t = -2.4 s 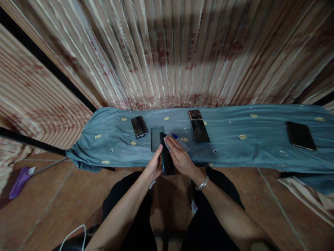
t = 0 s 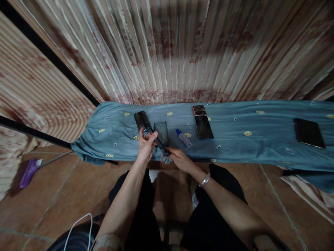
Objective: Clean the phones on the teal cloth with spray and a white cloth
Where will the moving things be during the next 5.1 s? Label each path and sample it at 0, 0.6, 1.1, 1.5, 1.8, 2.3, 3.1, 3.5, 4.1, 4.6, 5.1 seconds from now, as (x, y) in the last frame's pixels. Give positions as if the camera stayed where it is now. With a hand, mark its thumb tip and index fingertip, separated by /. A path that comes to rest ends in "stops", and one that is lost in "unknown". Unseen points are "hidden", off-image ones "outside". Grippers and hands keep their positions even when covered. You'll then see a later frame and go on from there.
dark smartphone with blue edges: (158, 143) (158, 143) (161, 142) (167, 147) (169, 149) (176, 158) (176, 152) (171, 145) (167, 140) (177, 135) (203, 128)
small white cloth: (166, 158) (169, 156) (167, 148) (166, 142) (165, 136) (167, 136) (171, 135) (175, 139) (183, 148) (189, 155) (209, 144)
left hand: (157, 132)/(144, 126) (158, 132)/(144, 126) (160, 133)/(159, 134) (167, 138)/(167, 137) (170, 140)/(168, 135) (178, 149)/(171, 136) (177, 141)/(171, 134) (170, 136)/(166, 132) (165, 130)/(159, 129) (168, 128)/(161, 124) (192, 135)/(188, 127)
right hand: (169, 154)/(158, 150) (173, 154)/(163, 147) (169, 151)/(160, 141) (171, 147)/(163, 135) (172, 147)/(163, 134) (178, 143)/(169, 130) (177, 144)/(168, 132) (175, 147)/(167, 135) (172, 153)/(167, 143) (186, 146)/(182, 146) (209, 134)/(210, 138)

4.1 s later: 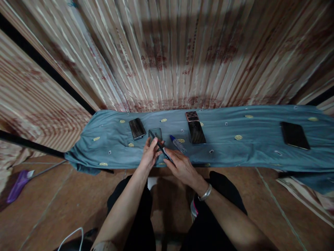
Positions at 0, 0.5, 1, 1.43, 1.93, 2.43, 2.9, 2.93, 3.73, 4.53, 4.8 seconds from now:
dark smartphone with blue edges: (161, 146) (171, 142) (196, 134) (198, 131) stops
small white cloth: (176, 155) (182, 162) (202, 149) (204, 145) (204, 145) (206, 146) (207, 146) (208, 146) (178, 138) hidden hidden
left hand: (158, 137)/(153, 136) (161, 135)/(155, 131) (185, 141)/(181, 134) (198, 143)/(194, 136) (197, 143)/(195, 138) (198, 144)/(194, 139) (201, 147)/(195, 138) (201, 147)/(195, 138) (163, 143)/(161, 136) (154, 145)/(149, 137) (154, 144)/(150, 136)
right hand: (165, 160)/(161, 150) (179, 152)/(175, 153) (201, 140)/(202, 143) (203, 135)/(205, 139) (204, 136)/(203, 142) unknown

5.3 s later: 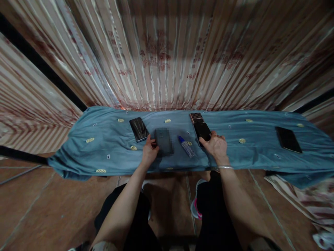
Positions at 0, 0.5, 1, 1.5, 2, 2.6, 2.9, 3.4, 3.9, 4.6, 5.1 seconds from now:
dark smartphone with blue edges: (202, 131) (177, 134) (167, 141) (166, 141) (163, 142) (165, 144) (165, 143) (167, 140) (175, 135) (175, 147) (203, 135)
translucent gray phone case: (163, 142) (166, 142) (160, 138) (162, 145) (162, 144) (164, 145) (165, 144) (167, 140) (175, 135) (175, 147) (203, 135)
small white cloth: hidden hidden hidden hidden hidden (181, 160) (181, 161) (180, 158) (185, 155) (202, 154) (214, 152)
left hand: (158, 146)/(152, 134) (160, 144)/(160, 139) (160, 144)/(157, 136) (165, 149)/(162, 139) (164, 147)/(161, 140) (159, 148)/(161, 140) (161, 148)/(162, 140) (162, 145)/(162, 137) (172, 147)/(172, 139) (165, 136)/(160, 137) (168, 136)/(167, 133)
right hand: (200, 138)/(211, 134) (183, 144)/(182, 141) (167, 151)/(172, 145) (165, 149)/(171, 142) (162, 150)/(170, 142) (173, 146)/(172, 156) (172, 153)/(174, 156) (173, 150)/(182, 156) (183, 147)/(184, 152) (185, 157)/(189, 162) (210, 143)/(209, 148)

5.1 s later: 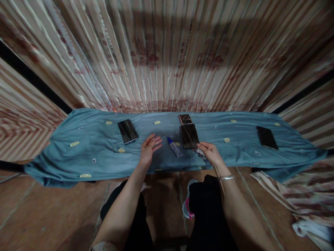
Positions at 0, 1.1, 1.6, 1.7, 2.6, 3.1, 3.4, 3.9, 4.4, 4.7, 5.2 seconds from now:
small white cloth: (200, 153) hidden (169, 153) (164, 151) (149, 151) (147, 151) (147, 152) stops
clear spray bottle with blue cap: (175, 147) (175, 147) (173, 148) (173, 148) (169, 148) (159, 153) (150, 153) (156, 152) (154, 154) (153, 155) (155, 151)
left hand: (156, 138)/(155, 135) (149, 145)/(149, 142) (165, 153)/(167, 151) (165, 154)/(166, 152) (149, 150)/(149, 149) (148, 150)/(150, 151) (145, 147)/(148, 148) (149, 158)/(150, 151) stops
right hand: (195, 144)/(196, 149) (202, 141)/(204, 140) (170, 145)/(167, 141) (165, 146)/(163, 141) (166, 142)/(163, 142) (156, 151)/(156, 139) (154, 156)/(148, 143) (157, 155)/(154, 142) (157, 156)/(152, 146) (157, 156)/(152, 146) (161, 153)/(157, 140)

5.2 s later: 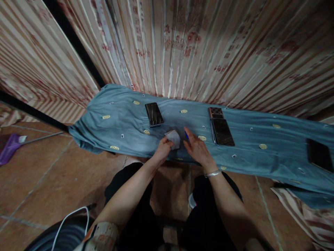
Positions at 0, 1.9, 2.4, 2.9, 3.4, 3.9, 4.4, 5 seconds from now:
small white cloth: (174, 139) (181, 136) (190, 128) (175, 127) (186, 122) (190, 122) (189, 124) (190, 120)
clear spray bottle with blue cap: (187, 138) (222, 132) stops
lavender-backed smartphone: (154, 114) (154, 111) (171, 129) (180, 132) (183, 138) stops
left hand: (176, 144)/(177, 136) (160, 117)/(147, 104) (167, 129)/(170, 122) (177, 138)/(178, 135) (185, 148)/(183, 133) (187, 149)/(186, 136) (182, 144)/(186, 135) (184, 145)/(188, 138)
right hand: (185, 141)/(184, 128) (186, 133)/(183, 135) (194, 128)/(191, 133) (181, 144)/(175, 129) (189, 139)/(186, 123) (192, 134)/(191, 121) (188, 132)/(189, 121) (187, 134)/(191, 119)

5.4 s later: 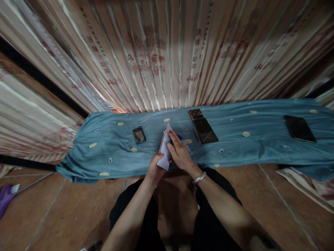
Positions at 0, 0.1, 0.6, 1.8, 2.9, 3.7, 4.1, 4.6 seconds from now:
small white cloth: (168, 130) (168, 130) (167, 132) (165, 130) (168, 135) (163, 139) (164, 135) (168, 135)
lavender-backed smartphone: (164, 150) (164, 149) (162, 149) (165, 153) (162, 151) (164, 157) (163, 156) (161, 153)
left hand: (163, 154)/(167, 143) (163, 154)/(166, 142) (161, 152)/(165, 146) (165, 155)/(170, 147) (156, 148)/(163, 145) (162, 152)/(166, 151) (161, 154)/(166, 153) (155, 154)/(159, 151)
right hand: (169, 145)/(167, 132) (168, 145)/(167, 132) (164, 149)/(165, 134) (168, 143)/(166, 130) (170, 145)/(164, 136) (167, 146)/(158, 138) (169, 142)/(162, 132) (171, 138)/(166, 132)

